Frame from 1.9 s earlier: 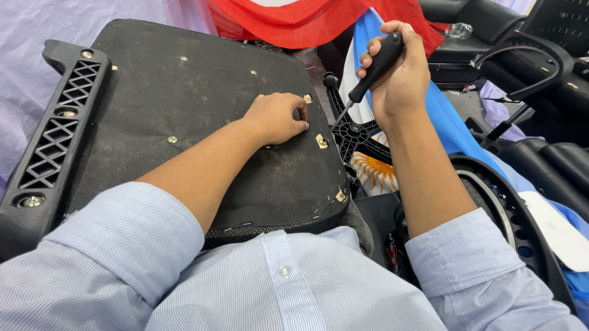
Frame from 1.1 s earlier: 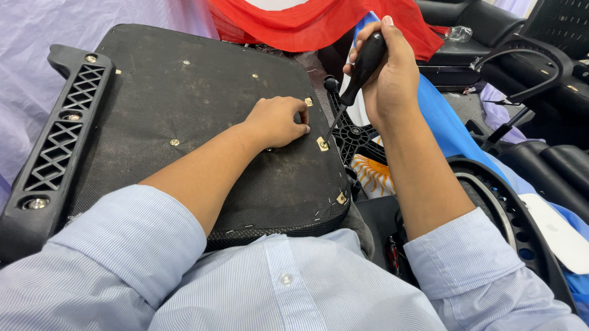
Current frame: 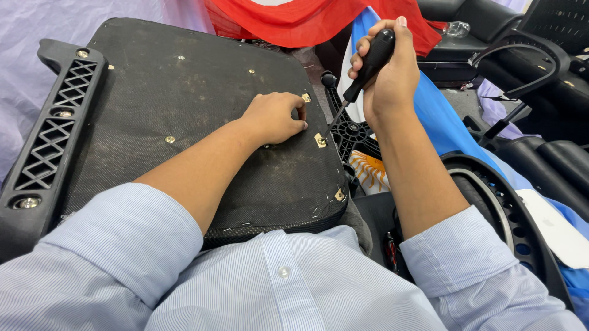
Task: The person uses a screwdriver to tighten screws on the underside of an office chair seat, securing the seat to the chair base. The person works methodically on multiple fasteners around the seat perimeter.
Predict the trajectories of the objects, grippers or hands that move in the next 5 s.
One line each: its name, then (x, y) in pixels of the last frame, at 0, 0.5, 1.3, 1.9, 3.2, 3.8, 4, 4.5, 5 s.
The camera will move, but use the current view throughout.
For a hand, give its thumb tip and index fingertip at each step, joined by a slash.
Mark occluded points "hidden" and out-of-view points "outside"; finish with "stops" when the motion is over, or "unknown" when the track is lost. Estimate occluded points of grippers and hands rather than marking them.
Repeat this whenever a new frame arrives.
right hand: (405, 18)/(376, 32) (398, 20)/(382, 33) (391, 22)/(374, 27) (392, 21)/(380, 35) (411, 24)/(390, 27) (393, 17)/(370, 25) (399, 19)/(380, 25) (389, 13)/(373, 27) (396, 13)/(381, 28)

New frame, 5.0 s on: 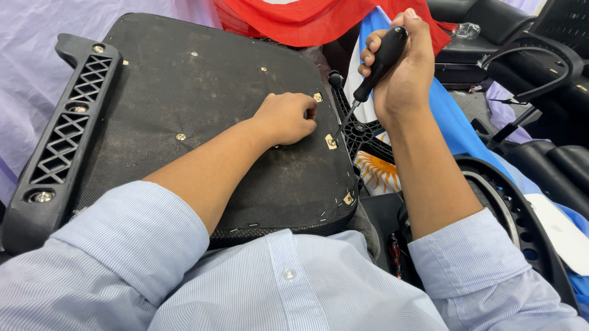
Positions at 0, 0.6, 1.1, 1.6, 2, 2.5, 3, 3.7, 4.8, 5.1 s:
black-handled screwdriver: (372, 78) (371, 80) (383, 84) (382, 82) (380, 82) (372, 81) (380, 83) (381, 85) (379, 84) (375, 81)
left hand: (309, 125)/(308, 121) (312, 127)/(310, 124) (317, 132)/(315, 130) stops
right hand: (413, 13)/(396, 28) (402, 21)/(393, 33) (422, 28)/(406, 41) (425, 24)/(399, 36) (421, 20)/(404, 37) (407, 22)/(386, 34) (421, 26)/(402, 35) (437, 22)/(406, 37) (413, 18)/(403, 40) (415, 21)/(393, 35)

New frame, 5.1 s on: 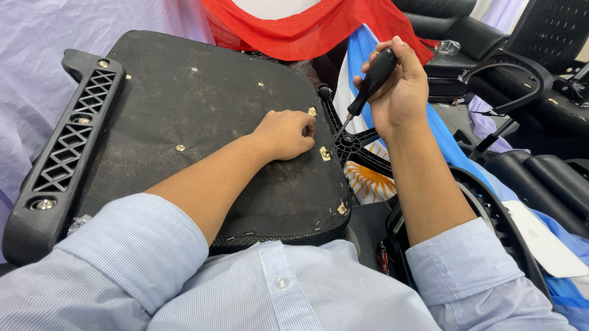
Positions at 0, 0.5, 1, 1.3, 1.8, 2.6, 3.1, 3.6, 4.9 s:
black-handled screwdriver: (364, 93) (373, 98) (368, 94) (370, 96) (366, 95) (376, 99) (371, 97) (376, 100) (378, 99)
right hand: (401, 38)/(381, 50) (420, 42)/(397, 59) (404, 39)/(383, 52) (410, 38)/(386, 52) (401, 38)/(383, 57) (421, 46)/(399, 62) (406, 47)/(385, 60) (409, 50)/(387, 65) (413, 49)/(396, 59)

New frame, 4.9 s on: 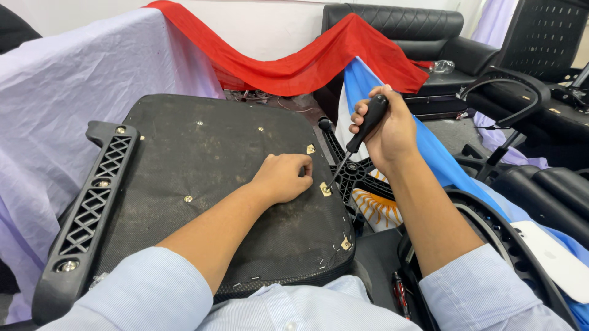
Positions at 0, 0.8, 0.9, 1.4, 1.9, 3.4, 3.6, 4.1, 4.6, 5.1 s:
black-handled screwdriver: (363, 132) (349, 136) (352, 134) (347, 132) (357, 134) (357, 133) (356, 131) (350, 132) (355, 132) (358, 132)
right hand: (388, 84)/(374, 95) (377, 82)/(357, 93) (389, 83)/(366, 97) (374, 82)/(357, 95) (395, 84)/(369, 102) (389, 87)/(369, 97) (387, 83)/(364, 93) (375, 83)/(363, 96) (385, 82)/(363, 98) (388, 84)/(372, 100)

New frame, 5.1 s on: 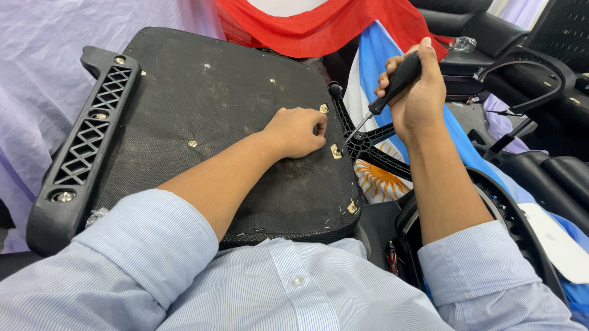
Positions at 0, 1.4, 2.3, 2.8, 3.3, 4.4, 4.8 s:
right hand: (431, 42)/(409, 61) (428, 45)/(400, 63) (452, 41)/(410, 69) (452, 45)/(412, 71) (443, 46)/(408, 65) (438, 46)/(406, 58) (388, 48)/(407, 65)

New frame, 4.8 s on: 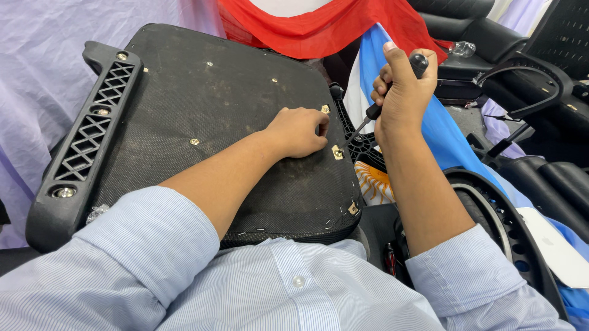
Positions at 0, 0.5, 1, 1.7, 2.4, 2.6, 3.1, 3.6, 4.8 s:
black-handled screwdriver: (387, 98) (388, 99) (382, 97) (374, 92) (387, 93) (384, 93) (394, 94) (389, 90) (386, 92)
left hand: (320, 141)/(318, 139) (319, 141)/(317, 138) (321, 141)/(318, 138) (321, 141)/(318, 138) (320, 140)/(319, 136) (320, 140)/(318, 136) (320, 137)/(319, 133) (321, 138)/(319, 135) (335, 148)/(338, 143)
right hand: (389, 45)/(409, 63) (394, 62)/(412, 63) (385, 52)/(402, 65) (390, 43)/(391, 56) (419, 44)/(408, 60) (424, 44)/(406, 58) (452, 50)/(401, 78) (444, 47)/(400, 54) (448, 36)/(409, 58)

